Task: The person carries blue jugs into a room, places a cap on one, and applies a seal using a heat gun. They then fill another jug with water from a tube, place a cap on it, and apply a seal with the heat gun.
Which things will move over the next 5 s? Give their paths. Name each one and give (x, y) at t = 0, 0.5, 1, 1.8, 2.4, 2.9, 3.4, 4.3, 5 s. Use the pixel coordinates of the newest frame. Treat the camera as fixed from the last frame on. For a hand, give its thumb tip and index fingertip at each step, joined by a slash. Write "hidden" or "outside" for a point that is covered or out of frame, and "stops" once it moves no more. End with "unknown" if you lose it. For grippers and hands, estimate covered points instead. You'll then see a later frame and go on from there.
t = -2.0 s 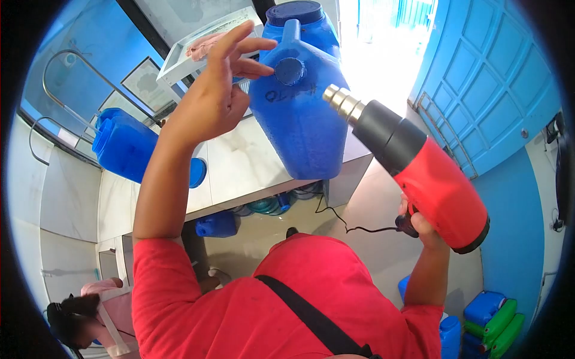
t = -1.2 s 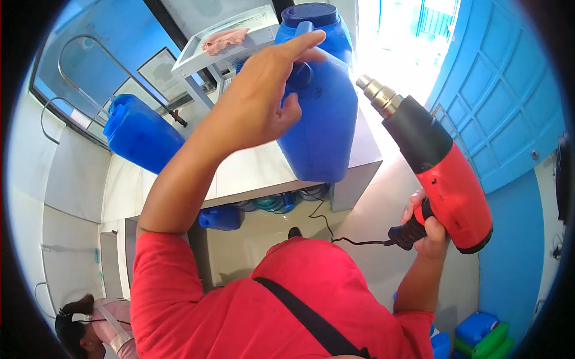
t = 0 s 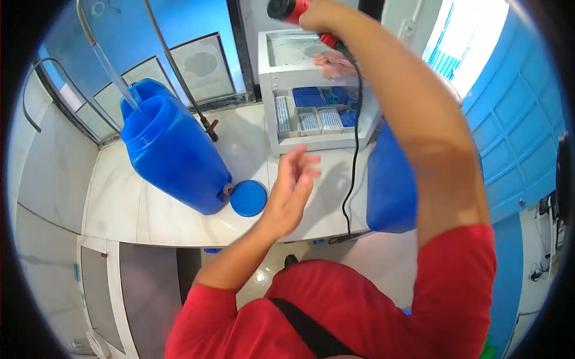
red and black heat gun: (292, 9) (299, 45) stops
blue jug with navy lid: (394, 184) (394, 184) (439, 173) (413, 176) (419, 153) (413, 150) stops
small printed shrink seal: hidden hidden hidden hidden hidden hidden (245, 129) (283, 149) (258, 164)
left hand: (309, 177)/(304, 146) (255, 207)/(263, 187) (362, 193)/(359, 178) (369, 243)/(359, 215) (310, 130)/(309, 125) (302, 116)/(298, 113) (246, 130)/(239, 126) (280, 155)/(267, 140) (251, 167)/(256, 168)
right hand: (303, 23)/(308, 20) (334, 29)/(340, 17) (487, 155)/(490, 132) (444, 137)/(449, 131) (432, 113)/(435, 97) (454, 111)/(450, 89) (457, 292)/(447, 279) (315, 178)/(325, 159) (265, 165)/(266, 167)

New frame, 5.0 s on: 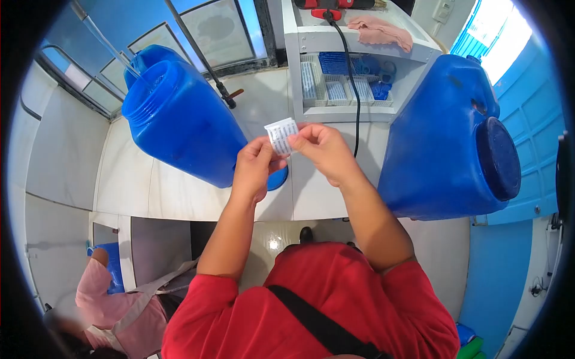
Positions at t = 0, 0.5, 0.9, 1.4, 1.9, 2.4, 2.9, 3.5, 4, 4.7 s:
red and black heat gun: (332, 4) outside outside (412, 285) (459, 278) (467, 282) (451, 263) (453, 256) (453, 259) (379, 17)
small printed shrink seal: (282, 136) (290, 188) (260, 195) (344, 212) (405, 223) (414, 217) (413, 216) (413, 213) (415, 215) hidden
left hand: (273, 140)/(279, 140) (286, 195)/(281, 183) (254, 203)/(249, 191) (272, 230)/(274, 215) (402, 229)/(396, 227) (418, 223)/(407, 219) (412, 228)/(409, 211) (407, 230)/(407, 216) (408, 233)/(400, 220) (283, 193)/(273, 171)
right hand: (290, 138)/(291, 140) outside/(324, 1) outside (406, 317)/(411, 278) (452, 305)/(452, 291) (456, 306)/(459, 294) (447, 287)/(447, 283) (452, 277)/(447, 267) (454, 284)/(445, 273) (340, 32)/(348, 37)

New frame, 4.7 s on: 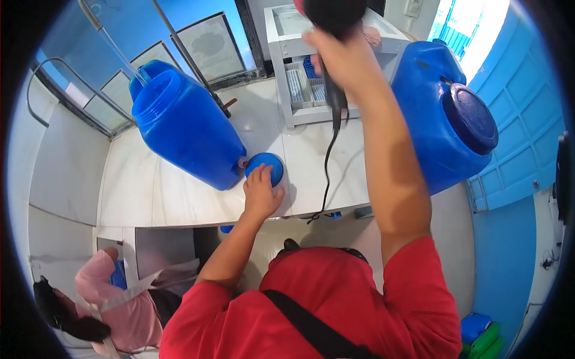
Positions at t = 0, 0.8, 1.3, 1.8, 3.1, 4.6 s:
red and black heat gun: (331, 16) (312, 10) stops
round blue cap: (265, 168) (272, 179) (190, 193) (148, 97) (153, 97) (167, 105)
left hand: (279, 187)/(267, 167) (285, 192)/(267, 172) (201, 206)/(173, 176) (177, 81)/(155, 76) (140, 77)/(141, 53) (183, 108)/(179, 76)
right hand: (304, 33)/(314, 36) (218, 28)/(213, 25) (243, 102)/(237, 94) (292, 175)/(286, 169) (416, 203)/(426, 178) (295, 74)/(299, 73)

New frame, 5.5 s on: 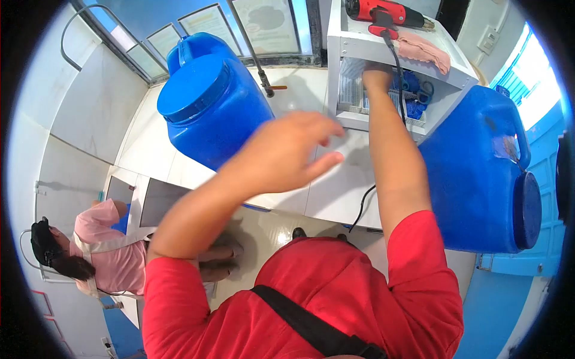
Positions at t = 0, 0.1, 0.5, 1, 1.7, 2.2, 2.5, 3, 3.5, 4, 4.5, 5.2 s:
red and black heat gun: (385, 12) (385, 12) (385, 12) (385, 12) (385, 12) (385, 12) (385, 12) (385, 12) (385, 12) (371, 9) outside (417, 26)
large printed shrink seal band: hidden hidden (354, 76) (357, 86) (312, 141) (326, 147) (202, 135) (184, 61) (177, 94) (199, 100) (210, 94) (197, 92)
left hand: (335, 159)/(336, 134) (352, 152)/(354, 134) (367, 112)/(361, 99) (346, 90)/(354, 99) (295, 122)/(306, 104) (215, 204)/(199, 94) (224, 172)/(185, 103) (151, 84)/(156, 74) (156, 127)/(157, 87) (197, 93)/(202, 42) (207, 101)/(204, 45) (171, 98)/(177, 64)
right hand: (368, 53)/(373, 54) (369, 55)/(372, 57) (372, 62)/(377, 63) (361, 86)/(362, 84) (319, 135)/(323, 108) (327, 116)/(320, 110) (237, 119)/(237, 111) (190, 38)/(200, 39) (203, 76)/(217, 66) (356, 7)/(377, 12) outside (409, 79)/(399, 40)

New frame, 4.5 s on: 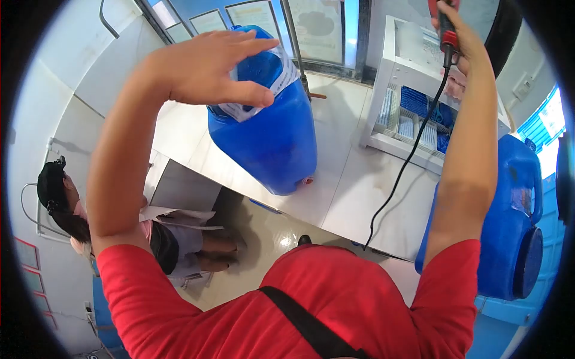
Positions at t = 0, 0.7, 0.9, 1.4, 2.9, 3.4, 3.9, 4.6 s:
red and black heat gun: (445, 13) (473, 74) (474, 87) (462, 101) (430, 157) (395, 190) (371, 196) (390, 183)
large printed shrink seal band: (262, 93) (251, 90) (249, 87) (249, 88) (269, 98) (268, 94) (264, 96) (249, 100)
left hand: (261, 101)/(263, 41) (226, 91)/(230, 53) (208, 86)/(202, 72) (203, 132)/(216, 100) (256, 95)/(279, 29) (237, 117)/(276, 33) (236, 116)/(274, 31) (236, 65)/(236, 32)
right hand: (436, 13)/(432, 21) (461, 128)/(457, 85) (463, 148)/(460, 98) (451, 166)/(449, 116) (430, 219)/(416, 177) (395, 233)/(396, 219) (375, 239)/(371, 216) (403, 220)/(386, 202)

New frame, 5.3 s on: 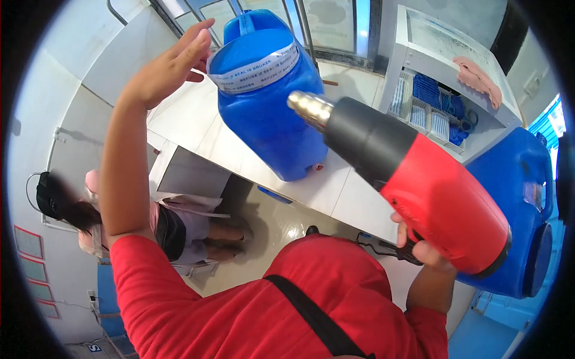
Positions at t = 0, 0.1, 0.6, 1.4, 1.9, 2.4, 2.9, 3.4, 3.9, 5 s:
red and black heat gun: (413, 175) (409, 170) (419, 168) (438, 137) (449, 135) (455, 37) (415, 19) (420, 16) stops
blue jug with spigot: (270, 106) (270, 106) (270, 106) (270, 106) (270, 106) (270, 106) (270, 106) (270, 106) (278, 98) (273, 103)
large printed shrink seal band: (257, 74) (257, 74) (257, 74) (257, 74) (257, 74) (257, 74) (257, 74) (257, 74) (277, 67) (261, 79)
left hand: (201, 32)/(214, 26) (198, 30)/(215, 24) (189, 39)/(206, 29) (287, 12)/(297, 4) (242, 97)/(217, 16) (248, 96)/(234, 21) (214, 80)/(207, 57) (260, 88)/(236, 29) (265, 87)/(273, 24) (234, 96)/(237, 69)
right hand: (419, 250)/(409, 206) (410, 255)/(401, 203) (431, 226)/(413, 193) (439, 214)/(429, 167) (456, 207)/(448, 152) (470, 76)/(436, 57) (431, 40)/(438, 35) (395, 40)/(399, 12) (370, 161)/(375, 135) (319, 201)/(316, 180)

